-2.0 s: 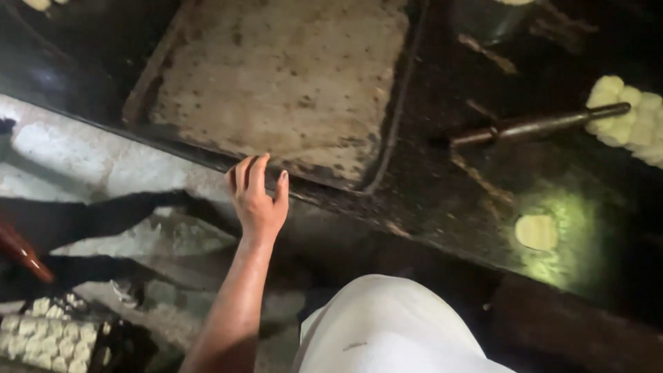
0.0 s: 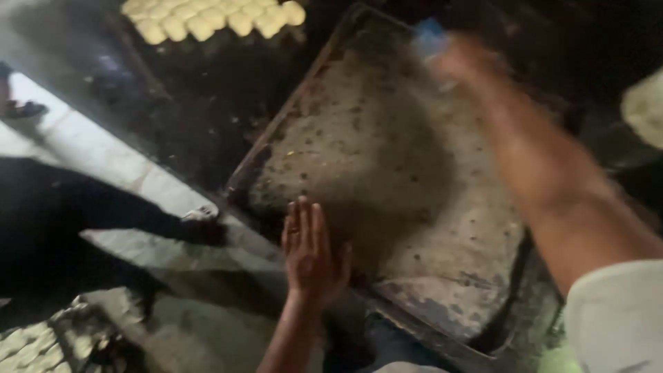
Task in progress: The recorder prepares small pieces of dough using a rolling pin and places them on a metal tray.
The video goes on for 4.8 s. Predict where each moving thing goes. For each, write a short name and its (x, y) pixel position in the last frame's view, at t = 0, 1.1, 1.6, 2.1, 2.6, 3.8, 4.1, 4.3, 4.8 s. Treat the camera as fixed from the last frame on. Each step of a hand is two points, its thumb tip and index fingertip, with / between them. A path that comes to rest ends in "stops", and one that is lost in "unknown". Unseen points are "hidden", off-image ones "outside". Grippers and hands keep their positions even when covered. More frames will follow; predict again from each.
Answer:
dark speckled baking tray: (394, 176) (380, 178) (383, 167) (377, 165) (371, 166) (312, 192) (353, 167) (375, 156) (399, 152)
metal dough scraper with blue handle: (430, 47) (350, 90) (376, 112) (403, 127) hidden (404, 248) (424, 261) (429, 272) (454, 339)
left hand: (341, 239)/(308, 204) (335, 236)/(291, 203) (332, 233)/(295, 200) (330, 229)/(300, 194) (330, 228)/(302, 192) (189, 218)/(191, 190) (350, 210)/(313, 179) (374, 201)/(348, 169) (383, 200)/(365, 167)
right hand: (430, 60)/(433, 56) (363, 109)/(366, 104) (402, 124)/(394, 113) (432, 145)/(431, 143) (542, 106)/(547, 85) (406, 241)/(405, 237) (436, 285)/(437, 257) (444, 300)/(438, 266) (439, 341)/(432, 318)

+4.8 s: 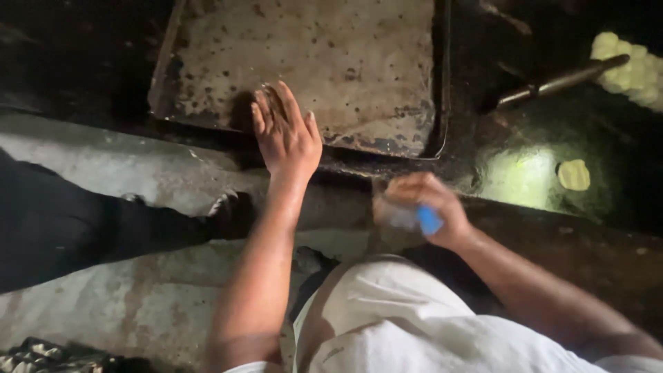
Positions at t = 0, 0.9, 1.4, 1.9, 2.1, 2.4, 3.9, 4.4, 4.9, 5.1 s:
dark speckled baking tray: (306, 52) (310, 44) (292, 48) (287, 65) (289, 63) (288, 64) (306, 16) (306, 16) (264, 32) (268, 17)
metal dough scraper with blue handle: (409, 216) (370, 175) (423, 152) (409, 166) (402, 217) (370, 155) (346, 64) (419, 161) (484, 248) (496, 232)
left hand: (309, 112)/(278, 81) (318, 129)/(296, 92) (318, 128)/(298, 93) (317, 130)/(295, 94) (318, 131)/(297, 97) (314, 132)/(292, 96) (325, 197)/(311, 182) (333, 184)/(326, 172) (346, 138)/(345, 152) (337, 120)/(313, 134)
right hand: (398, 223)/(385, 204) (375, 175)/(376, 150) (423, 150)/(426, 150) (410, 168)/(412, 167) (399, 209)/(398, 210) (388, 159)/(377, 147) (375, 81)/(352, 31) (411, 167)/(382, 132) (503, 251)/(500, 211) (512, 237)/(511, 200)

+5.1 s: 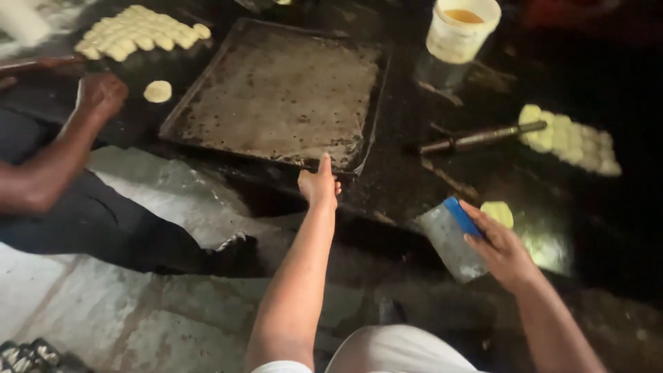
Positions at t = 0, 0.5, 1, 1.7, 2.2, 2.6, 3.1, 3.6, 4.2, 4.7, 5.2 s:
dark speckled baking tray: (285, 93) (254, 109) (217, 304) outside outside outside outside outside (164, 359) (237, 199) (218, 139)
light baking tray with rusty edges: hidden (299, 39) (299, 39) (299, 39) (299, 39) (299, 39) (239, 84) (237, 124) hidden hidden hidden
metal dough scraper with blue handle: (454, 238) (464, 190) (346, 159) (290, 281) (172, 296) outside (273, 152) (273, 209) hidden hidden hidden
left hand: (326, 155)/(311, 170) (293, 174)/(252, 157) outside outside outside outside outside outside outside (250, 358)/(220, 349) (222, 223)/(211, 230)
right hand: (467, 241)/(463, 210) (483, 190)/(471, 157) (357, 161)/(348, 140) (306, 288)/(300, 275) (192, 275)/(186, 292) (279, 365)/(271, 360) (280, 155)/(280, 135) (284, 210)/(282, 199) (279, 17)/outside unknown

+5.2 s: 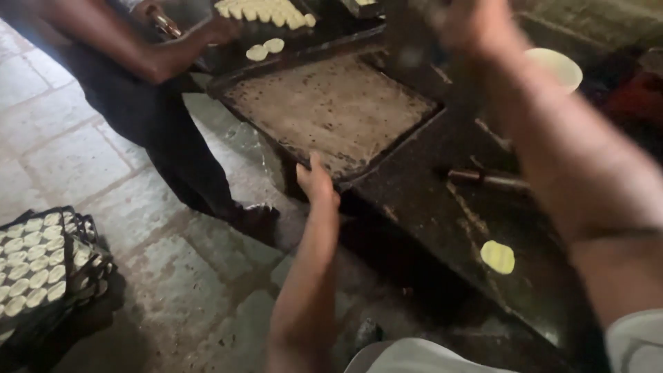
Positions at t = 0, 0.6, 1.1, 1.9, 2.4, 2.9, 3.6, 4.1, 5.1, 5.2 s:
dark speckled baking tray: (329, 112) (282, 124) (282, 124) hidden hidden hidden hidden hidden hidden hidden
light baking tray with rusty edges: hidden (390, 79) (373, 85) (371, 87) (371, 103) (364, 34) (351, 48) (358, 49) (362, 38) (367, 45)
metal dough scraper with blue handle: hidden (386, 155) (459, 162) (460, 125) (440, 75) (355, 118) (390, 47) (372, 36) (347, 68) (365, 53)
left hand: (315, 156)/(300, 160) (288, 143)/(280, 137) (320, 126)/(317, 117) (307, 66)/(294, 41) (315, 67)/(301, 51) (295, 60)/(288, 39) (303, 68)/(298, 55) (304, 71)/(301, 56) (301, 62)/(293, 50) (304, 69)/(295, 55)

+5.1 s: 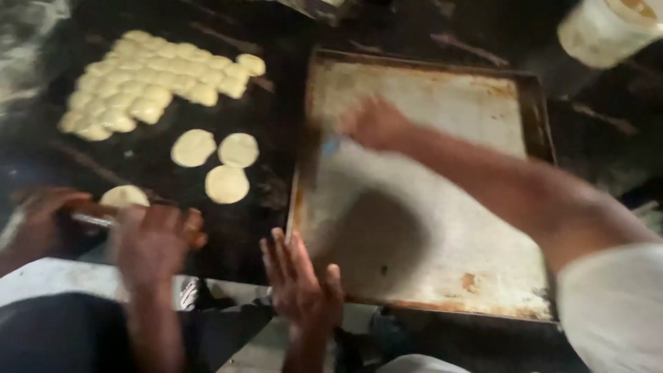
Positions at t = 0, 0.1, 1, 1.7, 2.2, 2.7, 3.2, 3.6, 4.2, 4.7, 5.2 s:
light baking tray with rusty edges: (420, 186) (421, 185) (436, 204) (436, 185) (418, 185) (420, 169) (415, 186) (447, 206) (451, 193) (423, 190) (422, 202)
metal dough scraper with blue handle: (331, 145) (340, 103) (422, 122) (514, 99) (519, 187) (520, 141) (571, 266) (400, 219) (441, 243) (485, 222) (592, 264)
left hand: (329, 267)/(287, 237) (330, 260)/(288, 232) (412, 331)/(389, 279) (417, 310)/(390, 251) (416, 304)/(387, 245) (421, 303)/(391, 246) (423, 317)/(398, 255) (433, 329)/(396, 264) (357, 258)/(324, 231) (348, 253)/(318, 228) (346, 252)/(318, 223)
right hand: (351, 143)/(342, 144) (356, 98)/(342, 102) (432, 117)/(425, 118) (532, 111)/(527, 101) (546, 194)/(534, 188) (541, 149)/(535, 142) (567, 284)/(589, 275) (425, 236)/(425, 212) (477, 262)/(479, 235) (517, 234)/(517, 248) (583, 274)/(604, 256)

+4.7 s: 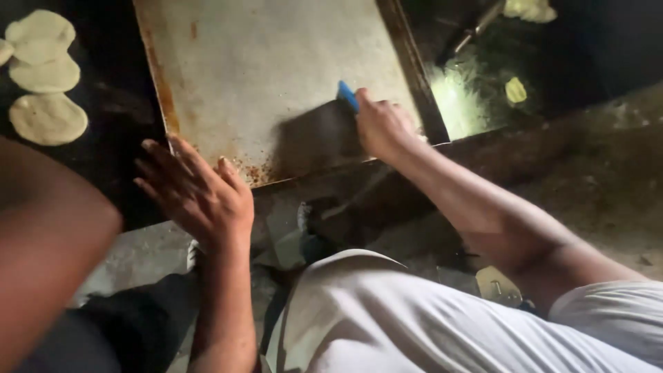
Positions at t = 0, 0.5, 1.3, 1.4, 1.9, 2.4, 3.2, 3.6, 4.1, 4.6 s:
light baking tray with rusty edges: (285, 62) (288, 77) (283, 90) (286, 89) (280, 80) (302, 73) (280, 71) (302, 78) (325, 91) (323, 93)
metal dough scraper with blue handle: (348, 102) (427, 112) (328, 120) (251, 123) (315, 77) (387, 11) (197, 171) (358, 165) (405, 186) (410, 176)
left hand: (230, 159)/(181, 136) (227, 157)/(180, 134) (229, 160)/(180, 139) (225, 161)/(177, 140) (212, 166)/(165, 147) (218, 171)/(172, 150) (200, 187)/(135, 172) (290, 168)/(254, 136) (302, 161)/(274, 133) (303, 163)/(279, 136)
right hand: (375, 102)/(377, 118) (423, 122)/(432, 103) (337, 133)/(333, 118) (268, 134)/(268, 116) (325, 68)/(314, 66) (275, 34)/(269, 5) (218, 174)/(218, 160) (370, 173)/(360, 157) (412, 201)/(398, 187) (422, 173)/(423, 173)

